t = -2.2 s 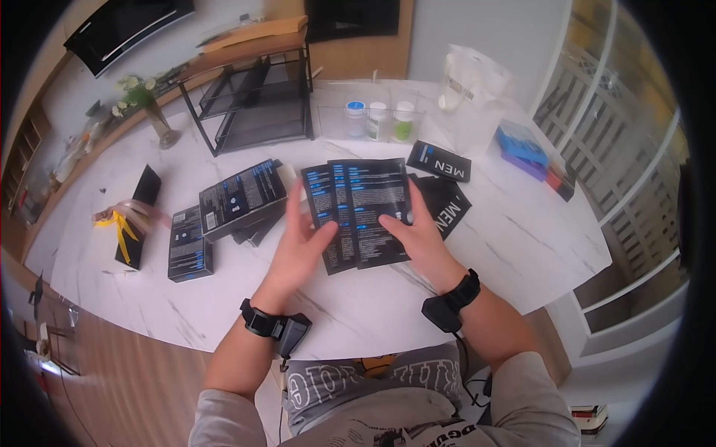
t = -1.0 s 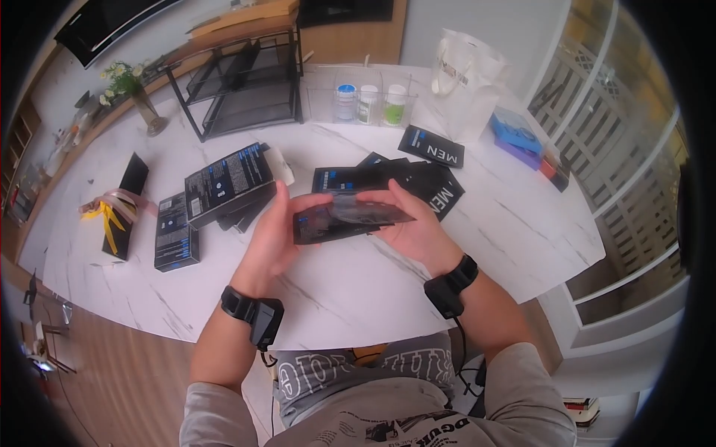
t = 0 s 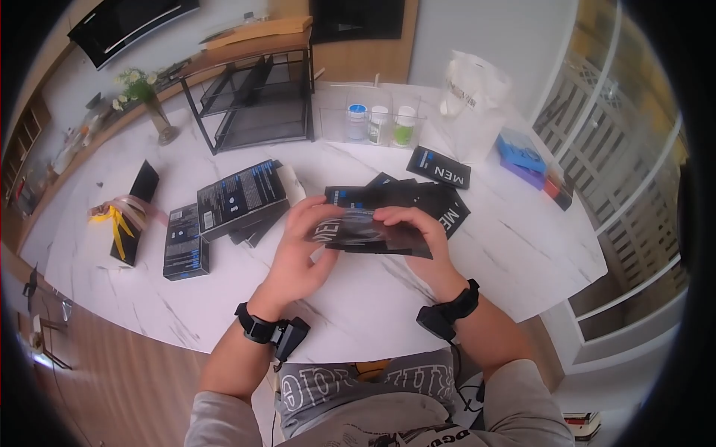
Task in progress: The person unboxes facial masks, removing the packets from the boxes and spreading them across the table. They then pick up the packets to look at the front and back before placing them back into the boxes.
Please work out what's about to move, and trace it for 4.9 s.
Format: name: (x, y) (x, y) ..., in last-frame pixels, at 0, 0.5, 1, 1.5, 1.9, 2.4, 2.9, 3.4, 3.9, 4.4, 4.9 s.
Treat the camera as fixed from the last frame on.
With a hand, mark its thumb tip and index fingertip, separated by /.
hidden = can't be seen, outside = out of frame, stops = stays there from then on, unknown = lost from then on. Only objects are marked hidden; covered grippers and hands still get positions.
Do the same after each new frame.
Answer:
bunch of black mask packets: (369, 232) (361, 223) (361, 225) (339, 189) (379, 205) (377, 209) (372, 214) (366, 216) (377, 200) (391, 185) (396, 187)
open black mask box: (242, 198) (242, 198) (242, 198) (242, 198) (242, 198) (242, 198) (242, 198) (242, 198) (247, 194) (251, 193) (272, 190)
left hand: (331, 250)/(344, 236) (350, 260)/(363, 236) (344, 248)/(341, 210) (336, 239)/(339, 222) (354, 257)/(355, 213) (339, 238)/(343, 216) (336, 239)/(337, 206) (324, 237)/(328, 205) (239, 215)/(225, 172) (232, 240)/(223, 180) (251, 248)/(252, 167)
right hand: (384, 245)/(386, 220) (372, 240)/(368, 219) (368, 241)/(366, 216) (368, 239)/(383, 199) (377, 227)/(369, 225) (378, 228)/(370, 216) (381, 226)/(375, 225) (396, 218)/(388, 223) (409, 205)/(403, 202) (424, 197)/(420, 193) (427, 195)/(416, 190)

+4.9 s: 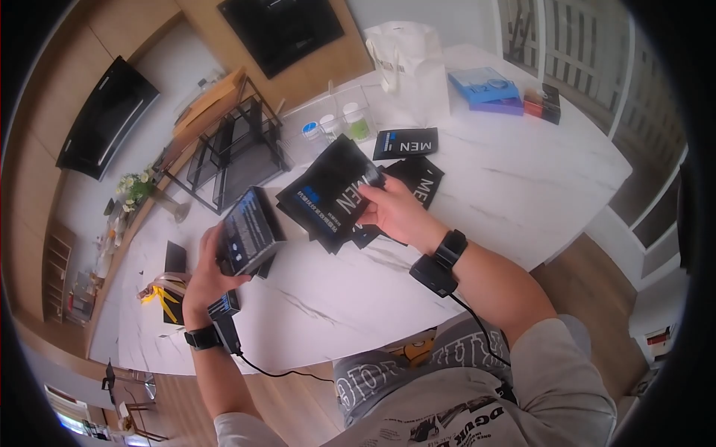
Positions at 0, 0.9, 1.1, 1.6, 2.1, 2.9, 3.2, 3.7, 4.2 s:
open black mask box: (248, 231) (306, 222) (304, 222) (306, 225) (248, 236) (244, 240) stops
bunch of black mask packets: (412, 179) (412, 179) (412, 179) (412, 179) (412, 179) (353, 209) (356, 210) (304, 229) (308, 226)
left hand: (246, 281)/(223, 223) (294, 271)/(265, 216) (294, 270)/(266, 217) (294, 274)/(261, 218) (242, 269)/(221, 235) (324, 255)/(327, 249) (323, 253)/(328, 254) (303, 260)/(329, 243) (314, 248)/(325, 238)
right hand: (363, 184)/(355, 183) (350, 205)/(345, 197) (360, 193)/(357, 185) (347, 215)/(336, 204) (350, 214)/(344, 213) (375, 233)/(364, 198) (385, 214)/(372, 193) (316, 279)/(297, 248) (357, 214)/(357, 188)

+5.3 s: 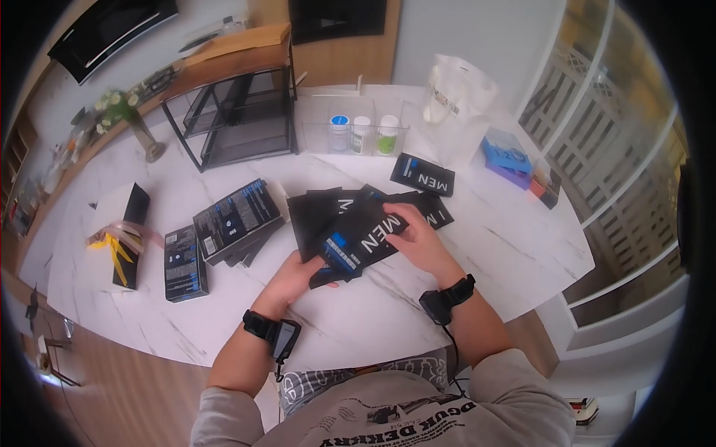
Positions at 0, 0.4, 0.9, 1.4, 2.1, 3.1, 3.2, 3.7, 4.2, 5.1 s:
left hand: (324, 253)/(335, 249) (316, 243)/(331, 246) (332, 258)/(344, 262) (332, 261)/(338, 252) (332, 264)/(336, 256) (323, 249)/(330, 240) stops
right hand: (390, 238)/(385, 208) (398, 229)/(410, 183) (386, 239)/(398, 190) (375, 239)/(382, 206) (377, 238)/(372, 229) (382, 235)/(380, 227) (382, 233)/(382, 226) (381, 236)/(380, 223) (379, 239)/(376, 228) (375, 244)/(369, 225)

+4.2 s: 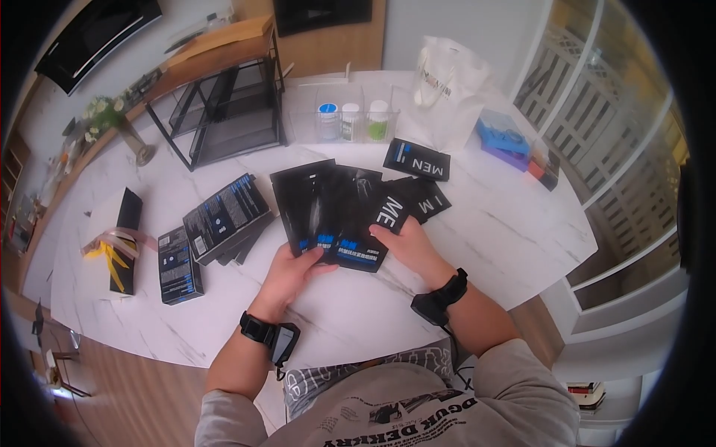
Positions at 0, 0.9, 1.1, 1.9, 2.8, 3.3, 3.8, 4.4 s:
bunch of black mask packets: (336, 215) (335, 213) (337, 213) (340, 215) (340, 214) (342, 220) (335, 213) (355, 207)
left hand: (319, 249)/(326, 237) (318, 249)/(325, 236) (320, 250)/(327, 237) (326, 258)/(331, 248) (322, 257)/(329, 243) (330, 260)/(338, 249) (320, 250)/(321, 226) (331, 265)/(333, 234)
right hand: (373, 229)/(369, 217) (369, 234)/(362, 214) (370, 234)/(362, 213) (370, 231)/(365, 214) (375, 228)/(371, 219) (365, 237)/(360, 221) (382, 221)/(388, 203) (361, 237)/(358, 224)

